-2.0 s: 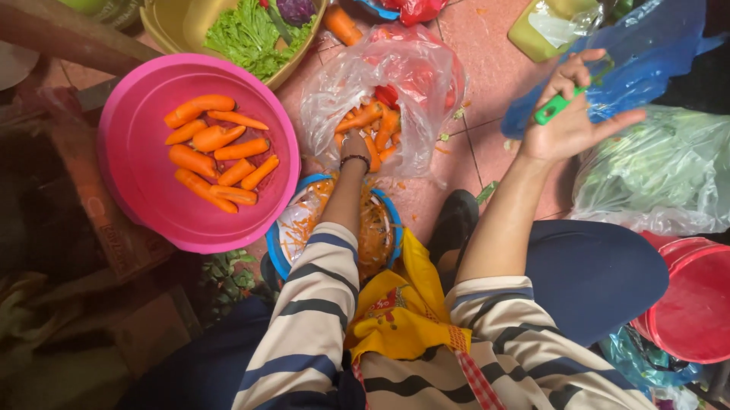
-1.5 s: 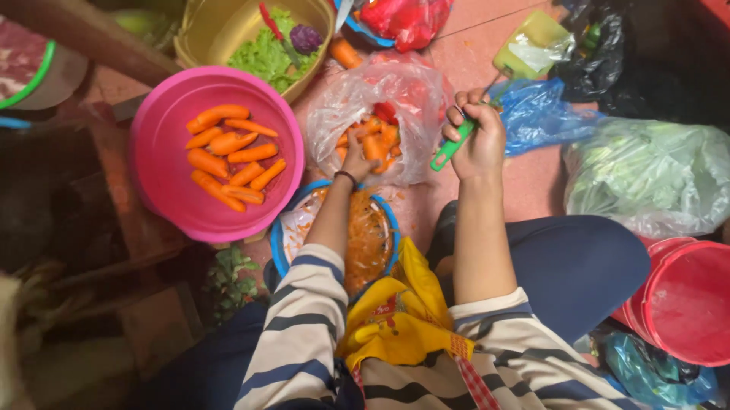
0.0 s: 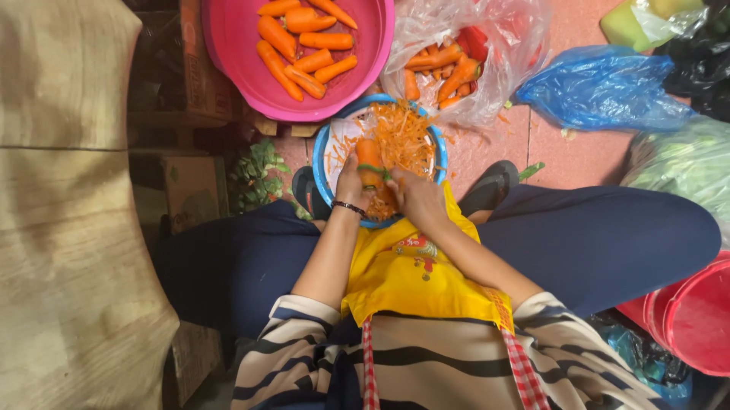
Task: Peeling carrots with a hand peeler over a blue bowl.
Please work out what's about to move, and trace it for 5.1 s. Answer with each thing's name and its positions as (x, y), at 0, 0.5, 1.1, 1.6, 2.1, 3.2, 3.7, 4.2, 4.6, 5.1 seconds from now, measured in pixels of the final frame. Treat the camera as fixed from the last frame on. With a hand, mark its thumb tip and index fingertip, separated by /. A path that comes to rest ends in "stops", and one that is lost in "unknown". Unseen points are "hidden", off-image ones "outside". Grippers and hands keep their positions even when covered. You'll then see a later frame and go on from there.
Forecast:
green hand peeler: (381, 173) (374, 175) (379, 168) (378, 162) (404, 144) (389, 148) (374, 171) (397, 144) (386, 165) (391, 152)
left hand: (352, 152)/(358, 147) (349, 145)/(362, 147) (350, 146)/(360, 143) (345, 151)/(353, 148) (361, 152)/(368, 141) (349, 143)/(359, 142) (341, 148)/(354, 144) (361, 153)/(375, 149) stops
right hand: (390, 185)/(395, 182) (383, 184)/(389, 182) (386, 179)/(393, 176) (381, 173)/(400, 191) (410, 161)/(423, 171) (394, 161)/(414, 172) (382, 180)/(392, 185) (402, 156)/(412, 160) (385, 172)/(395, 173) (397, 164)/(405, 169)

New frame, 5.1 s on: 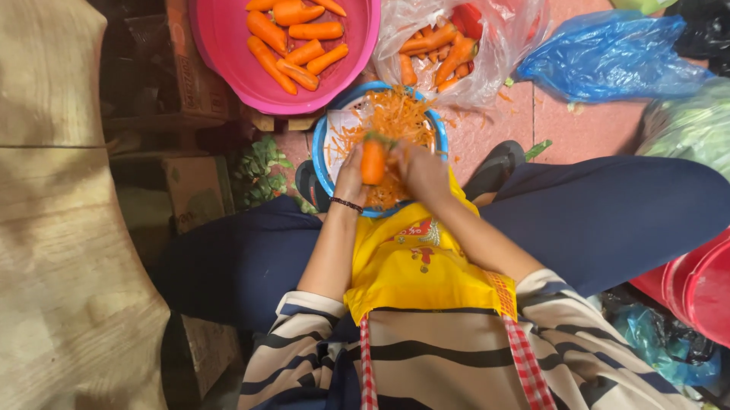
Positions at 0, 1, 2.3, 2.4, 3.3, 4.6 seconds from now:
green hand peeler: (387, 142) (387, 138) (389, 141) (381, 154) (399, 123) (386, 138)
right hand: (393, 153)/(402, 158) (392, 148)/(406, 157) (391, 152)/(398, 153) (384, 163)/(395, 164) (402, 133)/(409, 139) (393, 149)/(408, 151)

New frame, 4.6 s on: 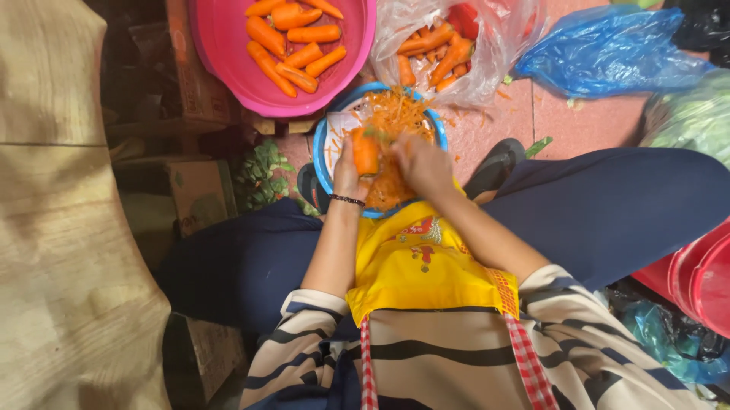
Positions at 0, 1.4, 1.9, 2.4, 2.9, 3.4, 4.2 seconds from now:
green hand peeler: (383, 138) (380, 136) (373, 158) (382, 137) (370, 157) (373, 150) (395, 126)
thick stubby carrot: (365, 151) (361, 154) (358, 147) (366, 156) (350, 146) (360, 147) (371, 151)
left hand: (344, 137)/(359, 136) (344, 135)/(361, 134) (338, 133)/(359, 133) (350, 138)/(369, 142) (333, 137)/(338, 132) (340, 141)/(349, 133) (355, 139)/(363, 126)
right hand: (390, 149)/(406, 150) (388, 147)/(396, 144) (378, 166)/(385, 162) (389, 146)/(401, 149) (374, 166)/(382, 163) (378, 160)/(388, 160) (403, 138)/(411, 142)

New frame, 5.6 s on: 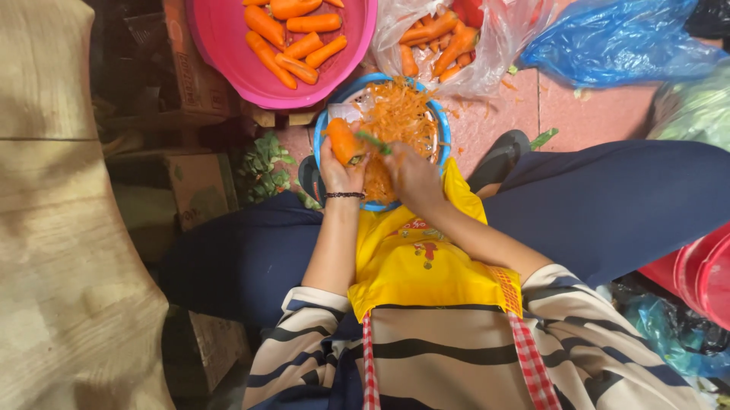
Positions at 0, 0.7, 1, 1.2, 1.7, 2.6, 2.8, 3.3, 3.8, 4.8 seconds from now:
green hand peeler: (380, 146) (371, 153) (369, 163) (390, 126) (372, 168) (380, 135) (370, 162) (366, 162) (361, 160) (370, 160)
thick stubby carrot: (344, 141) (356, 143) (358, 142) (371, 150) (360, 145) (361, 153) (354, 144) (351, 145) (346, 141) (358, 145)
left hand: (325, 131)/(341, 128) (340, 132)/(343, 125) (338, 132)/(346, 115) (352, 134)/(362, 121) (342, 133)/(356, 123) (343, 137)/(353, 130) (334, 138)/(344, 132) (333, 133)/(352, 136) (327, 129)/(336, 121) (341, 129)/(359, 130)
right hand: (386, 158)/(387, 150) (375, 162)/(386, 159) (376, 170)/(381, 165) (397, 137)/(404, 137) (381, 172)/(388, 168) (387, 144)/(393, 135) (379, 169)/(382, 162) (372, 170)/(376, 161) (371, 167)/(375, 164) (379, 167)/(380, 160)

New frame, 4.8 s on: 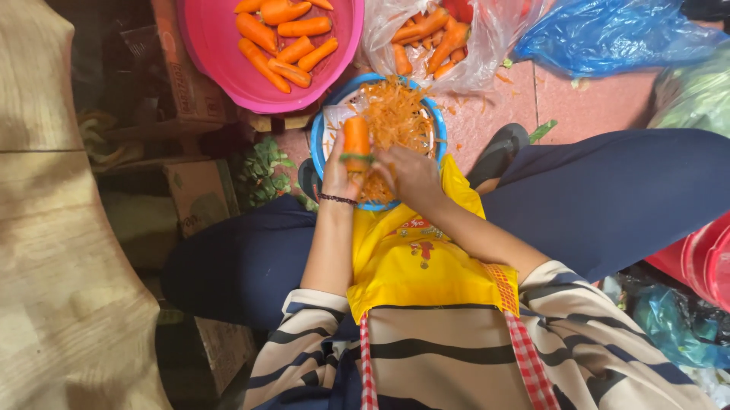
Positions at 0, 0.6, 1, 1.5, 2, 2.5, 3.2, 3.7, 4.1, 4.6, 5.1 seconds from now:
green hand peeler: (365, 158) (365, 161) (369, 155) (389, 122) (379, 136) (410, 121) (418, 43) (421, 35) (398, 83) (364, 135) (363, 143)
thick stubby carrot: (356, 143) (353, 143) (358, 149) (360, 152) (363, 159) (394, 161) (260, 58) stops
slender carrot: (401, 59) (401, 59) (401, 59) (401, 59) (401, 59) (401, 59) (401, 59) (401, 59) (370, 87) (346, 125) (355, 125)
left hand: (336, 129)/(354, 129) (333, 131)/(340, 121) (339, 133)/(347, 122) (347, 137)/(361, 137) (349, 139)/(356, 143) (400, 164)/(390, 152) (324, 120)/(328, 105) (342, 113)/(345, 105) (347, 110)/(348, 97) (328, 115)/(344, 109) (340, 119)/(350, 118)
right hand: (375, 165)/(376, 158) (378, 168)/(377, 159) (376, 162)/(383, 156) (397, 134)/(401, 128) (382, 149)/(392, 148) (397, 132)/(409, 137) (415, 59)/(422, 63) (409, 43)/(419, 55) (381, 97)/(386, 98) (375, 146)/(377, 143) (371, 151)/(380, 149)

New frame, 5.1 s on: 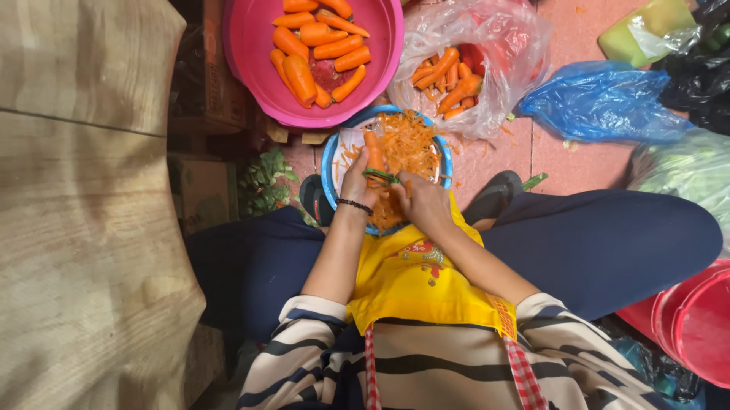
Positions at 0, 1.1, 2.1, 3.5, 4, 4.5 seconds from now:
green hand peeler: (387, 177) (407, 153) (420, 141) (418, 134) (390, 178) (404, 148)
slender carrot: (374, 156) (385, 170) (388, 166) (389, 168) (375, 154) (377, 165)
left hand: (362, 148)/(371, 148) (377, 151)/(381, 142) (378, 154)/(383, 144) (382, 153)/(388, 143) (362, 149)/(371, 145) (364, 152)/(374, 147)
right hand: (394, 186)/(401, 185) (412, 166)/(423, 172) (427, 153)/(431, 156) (425, 147)/(431, 147) (394, 186)/(402, 186) (410, 161)/(419, 162)

